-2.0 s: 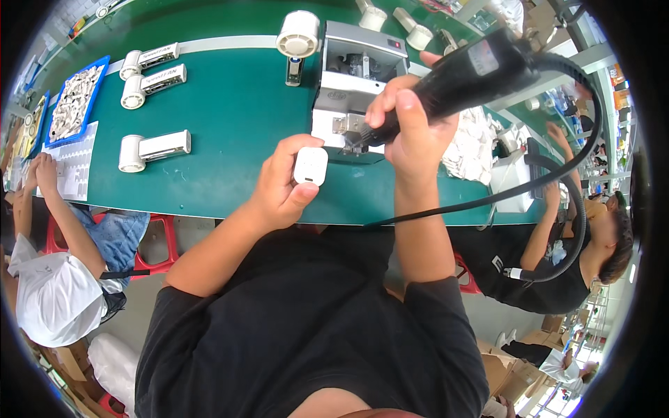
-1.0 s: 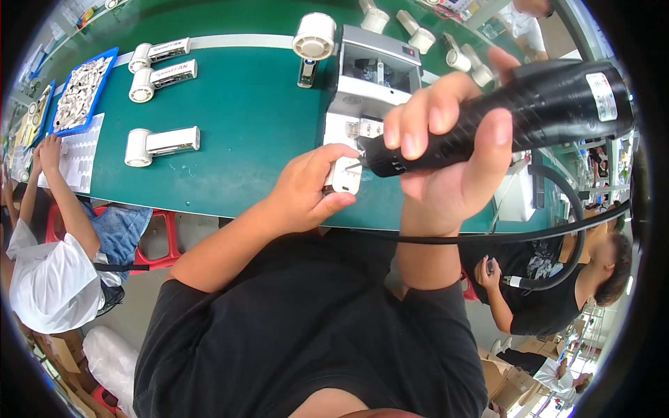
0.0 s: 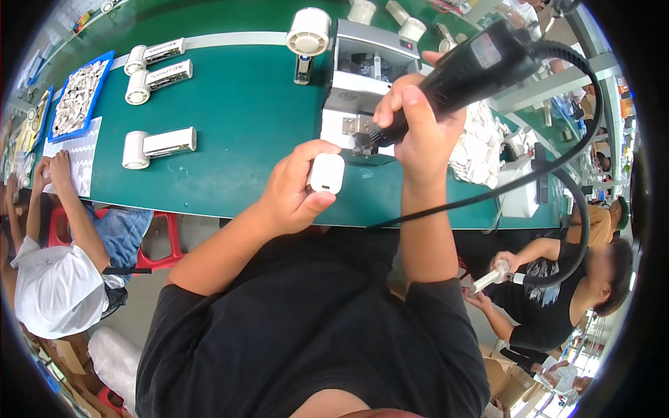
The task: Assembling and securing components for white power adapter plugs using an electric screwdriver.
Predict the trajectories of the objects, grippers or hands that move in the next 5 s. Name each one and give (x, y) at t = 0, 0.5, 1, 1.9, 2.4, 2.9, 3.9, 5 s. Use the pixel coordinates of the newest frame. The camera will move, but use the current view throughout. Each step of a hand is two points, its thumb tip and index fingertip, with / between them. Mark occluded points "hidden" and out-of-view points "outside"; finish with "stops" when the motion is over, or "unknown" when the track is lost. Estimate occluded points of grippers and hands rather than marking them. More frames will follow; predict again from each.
black electric screwdriver: (460, 82) (470, 80) (457, 78) (501, 106) (532, 137) (469, 52) stops
white handheld fan: (326, 173) (328, 173) (323, 173) (336, 176) (304, 175) (136, 85) (117, 100) (117, 100)
white handheld fan: (362, 10) (362, 10) (362, 10) (362, 10) (362, 10) (362, 10) (362, 10) outside
left hand: (332, 197)/(331, 147) (335, 194)/(332, 143) (329, 194)/(329, 142) (349, 198)/(345, 150) (329, 203)/(336, 140) (145, 91)/(141, 71) (268, 2)/outside outside
right hand: (404, 90)/(425, 52) (416, 87)/(436, 45) (404, 86)/(423, 52) (490, 128)/(476, 37) (606, 170)/(580, 51) (427, 157)/(434, 147) (437, 85)/(434, 75) (447, 124)/(447, 122)

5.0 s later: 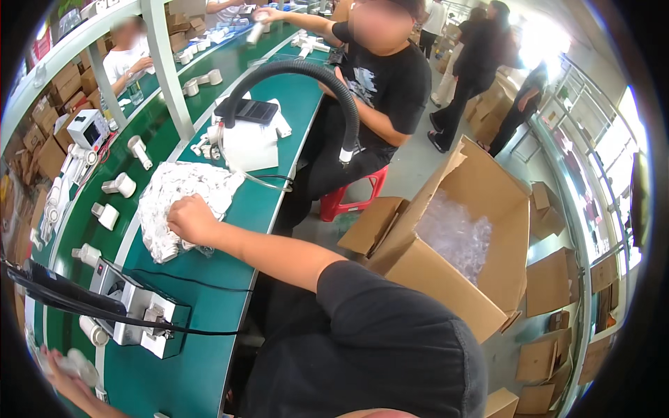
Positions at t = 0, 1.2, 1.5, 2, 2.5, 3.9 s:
black electric screwdriver: (63, 291) (63, 291) (63, 291) (154, 200) (154, 189) (171, 205)
white handheld fan: (75, 366) (171, 356) (180, 352) (186, 352) (186, 382) (175, 378)
white plastic end cap: hidden (175, 349) (182, 346) (180, 356) (177, 386) (180, 372)
right hand: (174, 226)/(174, 225) (190, 348)/(174, 347) (155, 316)/(138, 287) (90, 274)/(79, 261) (101, 299)/(92, 279) (112, 378)/(95, 362)

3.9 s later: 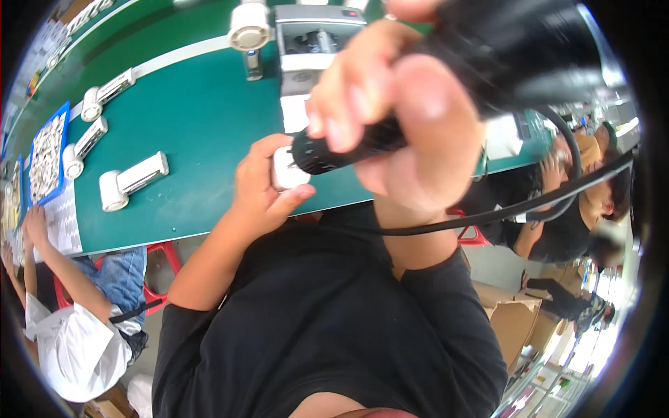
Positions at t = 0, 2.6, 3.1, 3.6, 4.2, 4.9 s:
black electric screwdriver: (460, 84) hidden (411, 73) (459, 58) (442, 63) (437, 47)
white handheld fan: (289, 169) (136, 268) (194, 220) (228, 176) (232, 173) (204, 214)
white plastic end cap: (291, 167) (135, 263) (195, 212) (230, 175) (234, 172) (206, 211)
left hand: (315, 186)/(286, 134) (147, 284)/(125, 243) (211, 235)/(192, 190) (256, 203)/(227, 145) (260, 196)/(233, 142) (287, 285)/(249, 204)

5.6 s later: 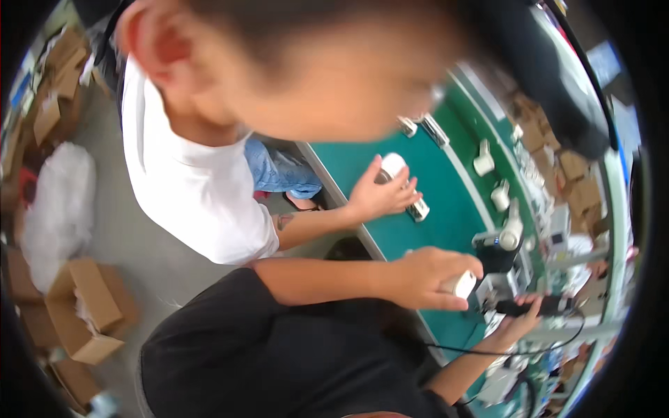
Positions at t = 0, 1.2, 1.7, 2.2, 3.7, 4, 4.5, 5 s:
black electric screwdriver: (535, 306) (536, 314) (534, 314) (534, 317) (523, 310) (526, 326) (527, 313) (546, 341)
white handheld fan: (460, 283) (413, 265) (419, 266) (414, 307) (459, 283) (469, 291) (474, 293) (485, 175)
white plastic end cap: (465, 284) (425, 287) (424, 285) (416, 317) (472, 286) (472, 291) (472, 294) (471, 167)
left hand: (460, 309)/(475, 275) (418, 307)/(439, 280) (419, 306)/(438, 277) (404, 334)/(427, 311) (470, 303)/(480, 277) (468, 310)/(480, 284) (469, 313)/(479, 286) (473, 183)/(473, 159)
right hand: (540, 297)/(547, 287) (542, 300)/(549, 291) (541, 302)/(549, 292) (541, 303)/(550, 293) (530, 301)/(538, 289) (566, 321)/(573, 297) (557, 307)/(561, 279) (569, 349)/(576, 327)

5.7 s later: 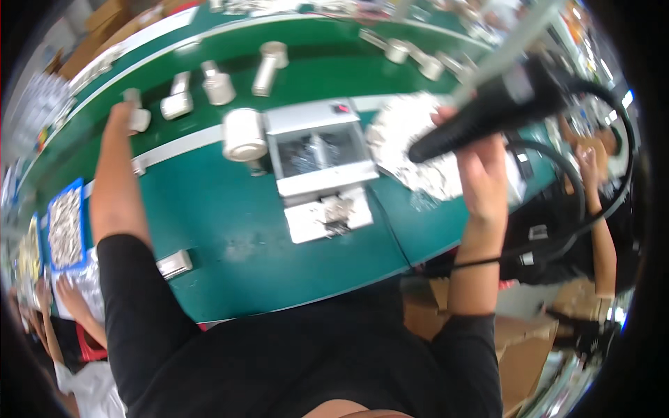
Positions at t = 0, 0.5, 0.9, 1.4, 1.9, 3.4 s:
black electric screwdriver: (491, 110) (369, 65) (369, 65) (369, 65) (369, 65) (443, 135)
white handheld fan: (94, 293) (87, 350) (87, 350) (87, 350) (87, 350) hidden
white handheld fan: (136, 112) (125, 203) (273, 282) (290, 273) (292, 277) (309, 276)
white plastic end cap: hidden hidden (386, 221) (291, 273) (294, 273) (310, 276)
left hand: (132, 98)/(135, 106) (128, 175)/(118, 157) (286, 280)/(269, 253) (319, 280)/(287, 243) (305, 289)/(287, 246) (331, 290)/(308, 252)
right hand: (468, 144)/(474, 99) (406, 162)/(410, 152) (390, 230)/(394, 217) (309, 293)/(306, 287) (348, 266)/(387, 234) (486, 315)/(387, 257)

